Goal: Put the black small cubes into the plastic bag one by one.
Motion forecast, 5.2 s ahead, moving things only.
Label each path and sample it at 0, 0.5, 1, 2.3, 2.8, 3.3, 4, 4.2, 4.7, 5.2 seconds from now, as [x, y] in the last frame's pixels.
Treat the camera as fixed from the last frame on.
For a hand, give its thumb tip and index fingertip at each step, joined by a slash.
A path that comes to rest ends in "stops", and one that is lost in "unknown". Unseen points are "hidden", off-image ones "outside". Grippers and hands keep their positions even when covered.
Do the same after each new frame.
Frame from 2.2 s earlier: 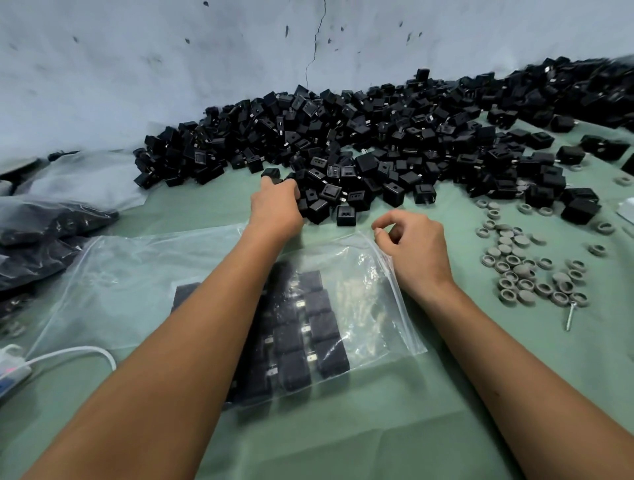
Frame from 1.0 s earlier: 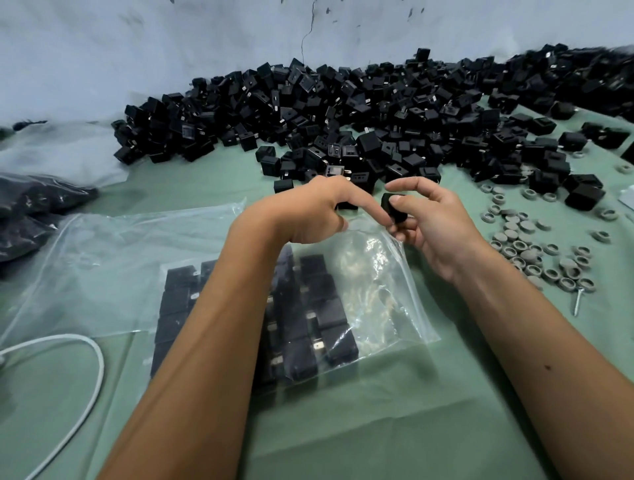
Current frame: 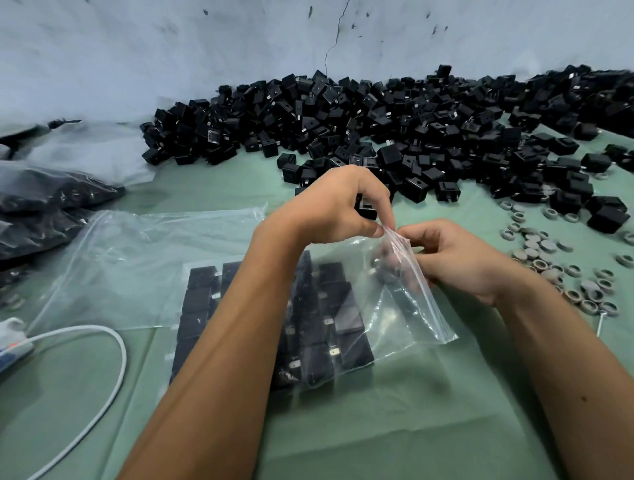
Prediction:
small black cube: [389, 258] [372, 259] [350, 250] hidden hidden [326, 255] stops
small black cube: hidden [365, 208] [365, 208] [365, 208] [365, 208] [365, 208] [365, 208] [365, 208] [365, 208] [385, 214]
left hand: [380, 232]/[392, 225] [353, 215]/[363, 208] [300, 238]/[311, 235] [270, 251]/[281, 248] [284, 256]/[282, 255] [297, 253]/[290, 253] [308, 253]/[314, 246] [312, 256]/[314, 249] [322, 216]/[320, 214] [355, 226]/[375, 216]
right hand: [385, 268]/[377, 260] [375, 278]/[370, 250] [361, 266]/[358, 241] unknown

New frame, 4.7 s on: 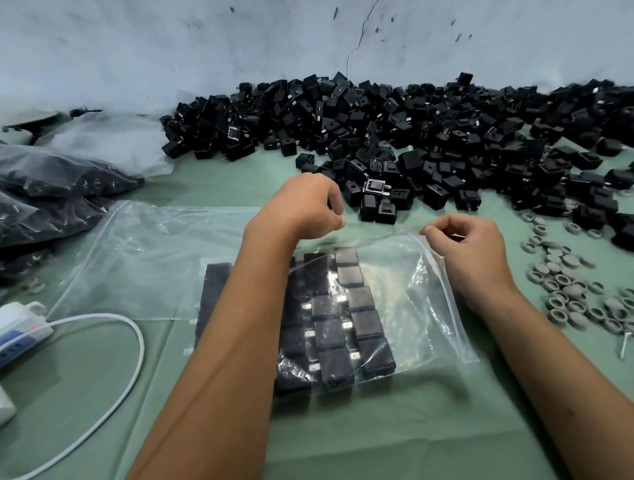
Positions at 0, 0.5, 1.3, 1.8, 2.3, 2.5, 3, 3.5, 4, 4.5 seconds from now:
small black cube: [386, 213] [407, 219] [426, 236] [451, 268] [410, 327] [416, 331] [414, 341] [411, 350] stops
small black cube: hidden hidden [431, 210] [431, 210] [431, 210] [431, 210] [431, 210] [431, 210] [431, 210] [448, 237]
left hand: [343, 218]/[341, 215] [376, 229]/[396, 220] [388, 227]/[421, 228] [416, 254]/[446, 254] [443, 286]/[451, 275] [447, 286]/[456, 278] [444, 257]/[457, 253] [371, 234]/[385, 220] [372, 231]/[384, 221] [401, 228]/[423, 223]
right hand: [428, 229]/[422, 236] [425, 222]/[417, 206] [410, 244]/[412, 220] [432, 284]/[415, 264] [417, 323]/[413, 302] [417, 317]/[400, 303] [416, 325]/[409, 321] [417, 324]/[410, 321] [438, 229]/[435, 232] [419, 244]/[425, 220]

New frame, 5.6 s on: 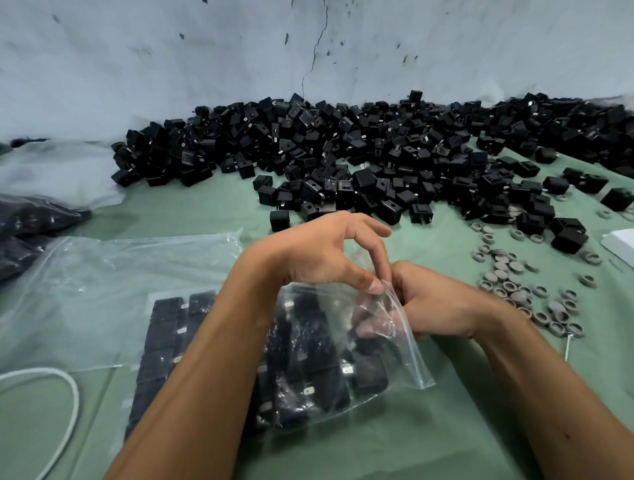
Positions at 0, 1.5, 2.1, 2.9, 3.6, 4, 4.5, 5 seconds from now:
small black cube: [279, 220] [279, 220] [298, 233] [321, 249] [390, 222] [394, 268] [360, 310] [348, 318]
left hand: [384, 295]/[390, 283] [375, 265]/[379, 261] [309, 241]/[309, 234] [327, 255]/[310, 226] [391, 239]/[382, 216] [366, 276]/[392, 275] [374, 283]/[377, 275] [374, 282]/[377, 273]
right hand: [356, 326]/[364, 325] [370, 277]/[373, 290] [369, 251]/[369, 256] [378, 239]/[376, 248] [402, 217]/[382, 213] [389, 272]/[380, 266] [350, 302]/[353, 304] [351, 307]/[351, 308]

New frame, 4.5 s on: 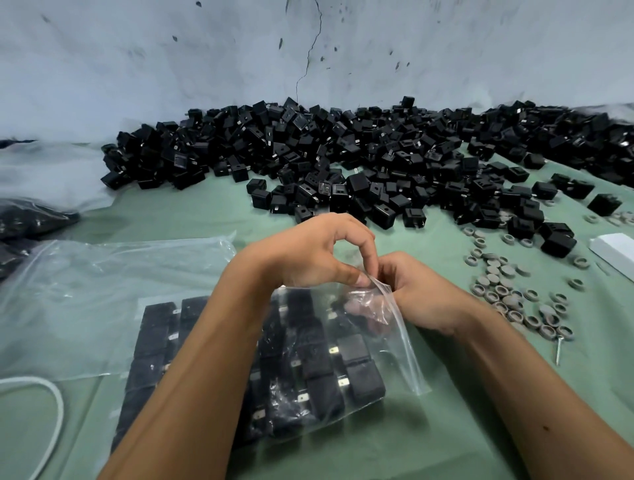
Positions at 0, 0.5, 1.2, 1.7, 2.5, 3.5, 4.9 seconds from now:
small black cube: [355, 313] [342, 321] stops
small black cube: [303, 214] [303, 214] [302, 222] [371, 212] [360, 273] [387, 283] [332, 298]
left hand: [368, 285]/[371, 277] [368, 284]/[372, 276] [297, 252]/[295, 242] [319, 250]/[329, 242] [339, 271]/[345, 269] [347, 275]/[356, 272] [299, 284]/[300, 271]
right hand: [344, 305]/[347, 307] [345, 310]/[345, 311] [306, 235]/[287, 218] [366, 209]/[361, 194] [358, 280]/[352, 266] [374, 270]/[369, 283] [331, 292]/[332, 287]

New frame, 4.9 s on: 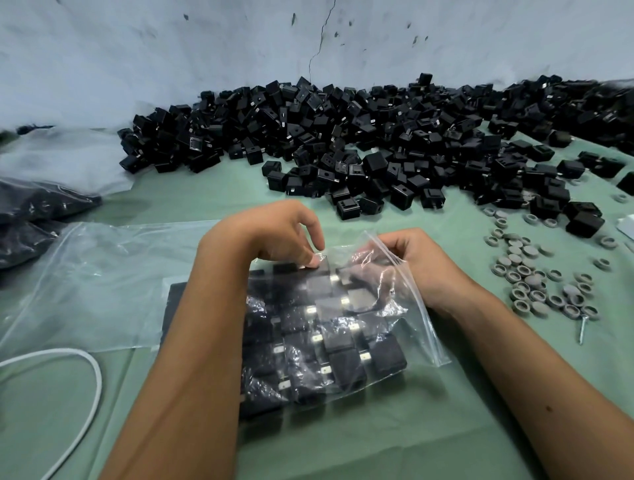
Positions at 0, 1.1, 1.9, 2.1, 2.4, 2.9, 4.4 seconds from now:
small black cube: [348, 208] [348, 208] [365, 216] [385, 227] [398, 233] [390, 239] [361, 254]
left hand: [319, 264]/[321, 251] [355, 233]/[349, 219] [350, 239]/[360, 203] [355, 231]/[374, 216] [340, 240]/[393, 243] [370, 244]/[384, 243] [372, 237]/[380, 234]
right hand: [352, 271]/[353, 266] [389, 228]/[386, 225] [390, 239]/[366, 204] [400, 233]/[376, 217] [384, 240]/[379, 224] [386, 255]/[379, 234] [363, 257]/[359, 242]

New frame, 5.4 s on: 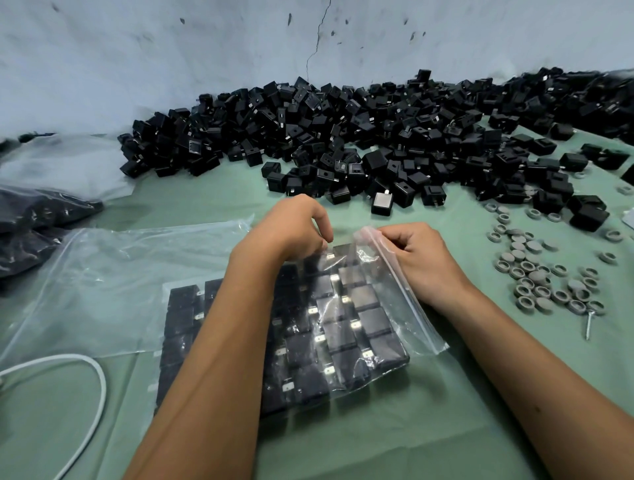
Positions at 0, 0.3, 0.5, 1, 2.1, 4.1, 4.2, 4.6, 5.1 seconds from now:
small black cube: [381, 203] [381, 203] [381, 203] [381, 203] [385, 203] hidden hidden [431, 284] [417, 324]
left hand: [323, 245]/[331, 241] [318, 240]/[329, 238] [332, 241]/[334, 242] [306, 260]/[298, 259] [375, 242]/[382, 238] [452, 311]/[461, 303] [452, 284]/[463, 281] [391, 270]/[419, 277] [428, 310]/[433, 300]
right hand: [361, 229]/[363, 254] [357, 251]/[357, 258] [356, 255]/[358, 258] [355, 253]/[354, 255] [360, 254]/[360, 209] unknown

